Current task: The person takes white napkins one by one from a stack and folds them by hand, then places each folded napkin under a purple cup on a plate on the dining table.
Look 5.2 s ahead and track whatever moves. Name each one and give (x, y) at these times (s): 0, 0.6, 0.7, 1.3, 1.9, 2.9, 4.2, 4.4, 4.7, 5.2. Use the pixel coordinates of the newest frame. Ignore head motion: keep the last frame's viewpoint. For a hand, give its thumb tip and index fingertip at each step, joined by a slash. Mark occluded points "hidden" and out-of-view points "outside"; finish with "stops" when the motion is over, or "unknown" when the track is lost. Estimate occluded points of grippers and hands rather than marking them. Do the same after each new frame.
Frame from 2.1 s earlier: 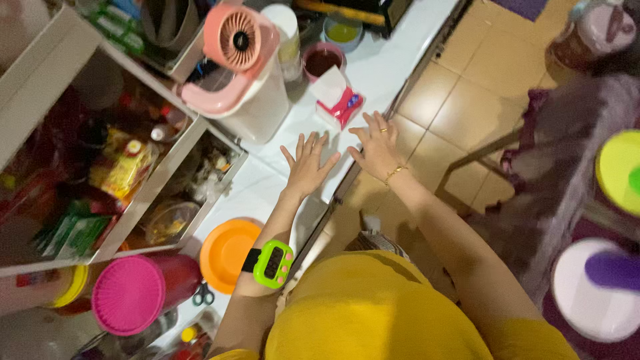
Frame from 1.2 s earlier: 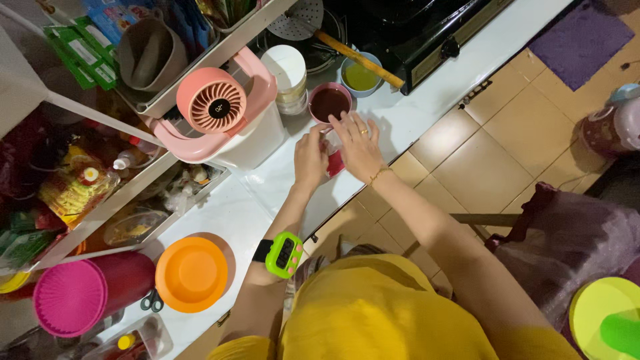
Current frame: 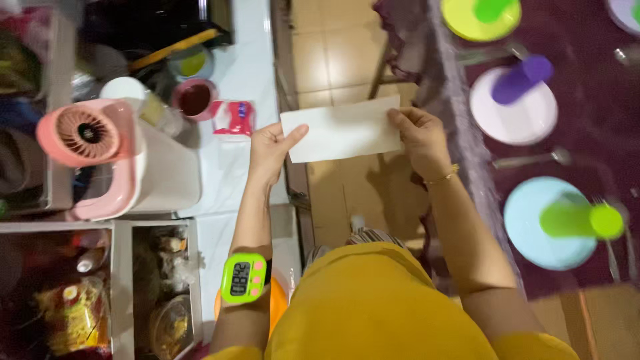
white paper napkin: (342, 130) (537, 225) (562, 237) outside outside (627, 50) outside outside outside outside
left hand: (304, 130)/(306, 125) (482, 183)/(474, 176) (504, 194)/(501, 187) outside (582, 183)/(580, 178) (596, 4)/(583, 8) outside outside outside outside
right hand: (392, 113)/(388, 115) (613, 257)/(617, 247) (639, 272)/outside outside outside outside outside outside outside outside

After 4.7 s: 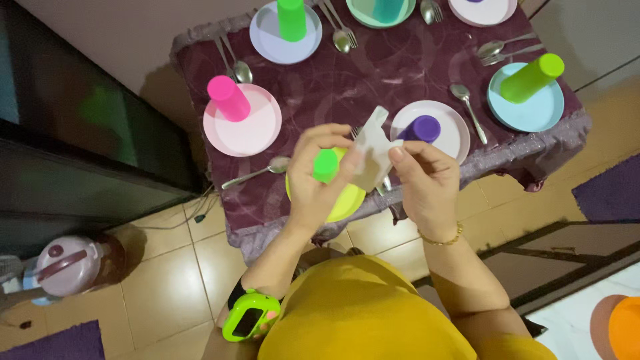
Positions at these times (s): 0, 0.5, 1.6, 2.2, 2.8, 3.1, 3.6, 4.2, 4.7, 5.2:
white paper napkin: (372, 150) (279, 154) (261, 170) (309, 192) (490, 207) (531, 183) (608, 104) outside outside (605, 92)
left hand: (357, 157)/(349, 145) (257, 134)/(264, 113) (243, 137)/(256, 134) (324, 179)/(332, 174) (457, 182)/(460, 186) (506, 168)/(507, 162) (585, 94)/(581, 97) outside/(631, 57) outside/(637, 66) (598, 105)/(573, 87)
right hand: (398, 154)/(395, 148) (326, 145)/(320, 141) (293, 174)/(307, 160) (336, 187)/(345, 169) (531, 200)/(538, 189) (570, 181)/(576, 171) outside outside outside (629, 61)/(617, 58)

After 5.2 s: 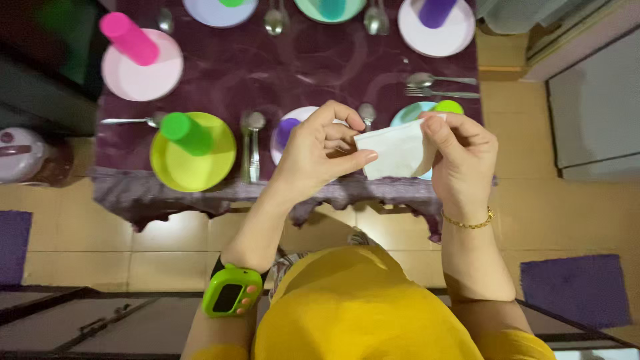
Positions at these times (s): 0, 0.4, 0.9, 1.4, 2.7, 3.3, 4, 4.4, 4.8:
white paper napkin: (396, 149) (252, 147) (190, 130) (174, 63) (1, 90) (9, 86) outside outside outside
left hand: (371, 158)/(358, 131) (220, 150)/(201, 126) (163, 134)/(164, 105) (147, 52)/(146, 42) outside/(6, 60) outside outside outside outside
right hand: (434, 126)/(431, 120) (293, 122)/(296, 116) (226, 104)/(231, 98) (206, 35)/(210, 34) (15, 74)/(22, 64) (22, 76)/(29, 66) (12, 20)/(4, 5) outside outside

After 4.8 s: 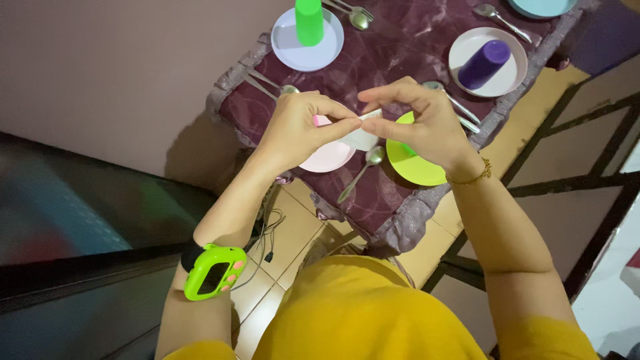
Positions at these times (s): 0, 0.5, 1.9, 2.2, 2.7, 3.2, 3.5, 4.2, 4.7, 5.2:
white paper napkin: (364, 132) (421, 117) (493, 61) (536, 13) outside outside outside outside outside outside
left hand: (354, 125)/(352, 118) (406, 109)/(393, 92) (479, 74)/(475, 44) (513, 18)/(509, 8) outside outside outside outside outside outside
right hand: (368, 130)/(364, 101) (449, 94)/(452, 73) (518, 50)/(508, 36) outside outside outside outside outside outside outside

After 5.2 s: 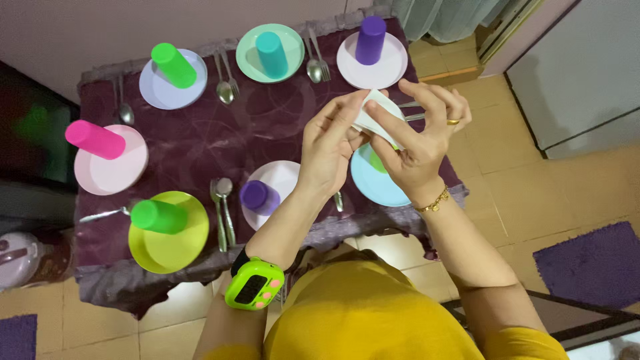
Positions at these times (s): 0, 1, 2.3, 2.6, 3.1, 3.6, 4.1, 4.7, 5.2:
white paper napkin: (378, 115) (219, 176) (5, 199) outside (13, 187) (40, 192) (114, 236) (308, 258) (384, 199)
left hand: (350, 104)/(367, 97) (204, 173)/(202, 153) outside/(7, 166) outside/(4, 168) outside/(14, 163) (7, 171)/(33, 167) (100, 218)/(122, 210) (298, 269)/(311, 240) (388, 202)/(392, 191)
right hand: (372, 126)/(368, 106) (231, 160)/(238, 153) outside/(15, 172) outside/(2, 175) (9, 193)/(31, 188) (33, 215)/(58, 203) (131, 228)/(141, 221) (327, 256)/(331, 249) (402, 197)/(418, 180)

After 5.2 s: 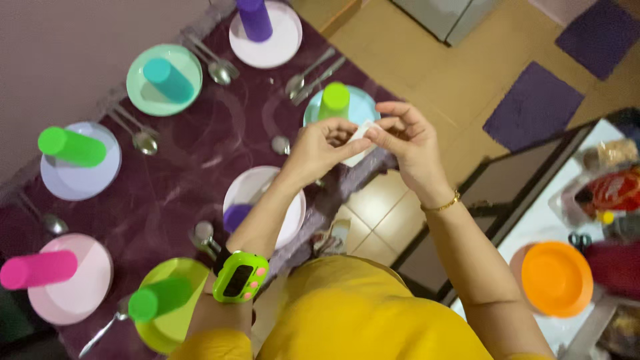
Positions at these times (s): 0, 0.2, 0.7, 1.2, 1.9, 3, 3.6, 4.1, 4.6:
white paper napkin: (360, 143) (376, 91) (395, 39) (412, 3) outside (271, 41) (270, 34) stops
left hand: (365, 143)/(362, 133) (377, 99)/(371, 104) (386, 33)/(379, 28) (423, 2)/(390, 6) outside (281, 38)/(275, 45) (281, 31)/(263, 33) (274, 23)/(265, 35) (274, 23)/(265, 35)
right hand: (375, 131)/(379, 109) (387, 86)/(381, 71) (412, 33)/(408, 21) outside outside (270, 3)/outside (262, 3)/(220, 1) (265, 1)/(230, 2) (269, 8)/(236, 8)

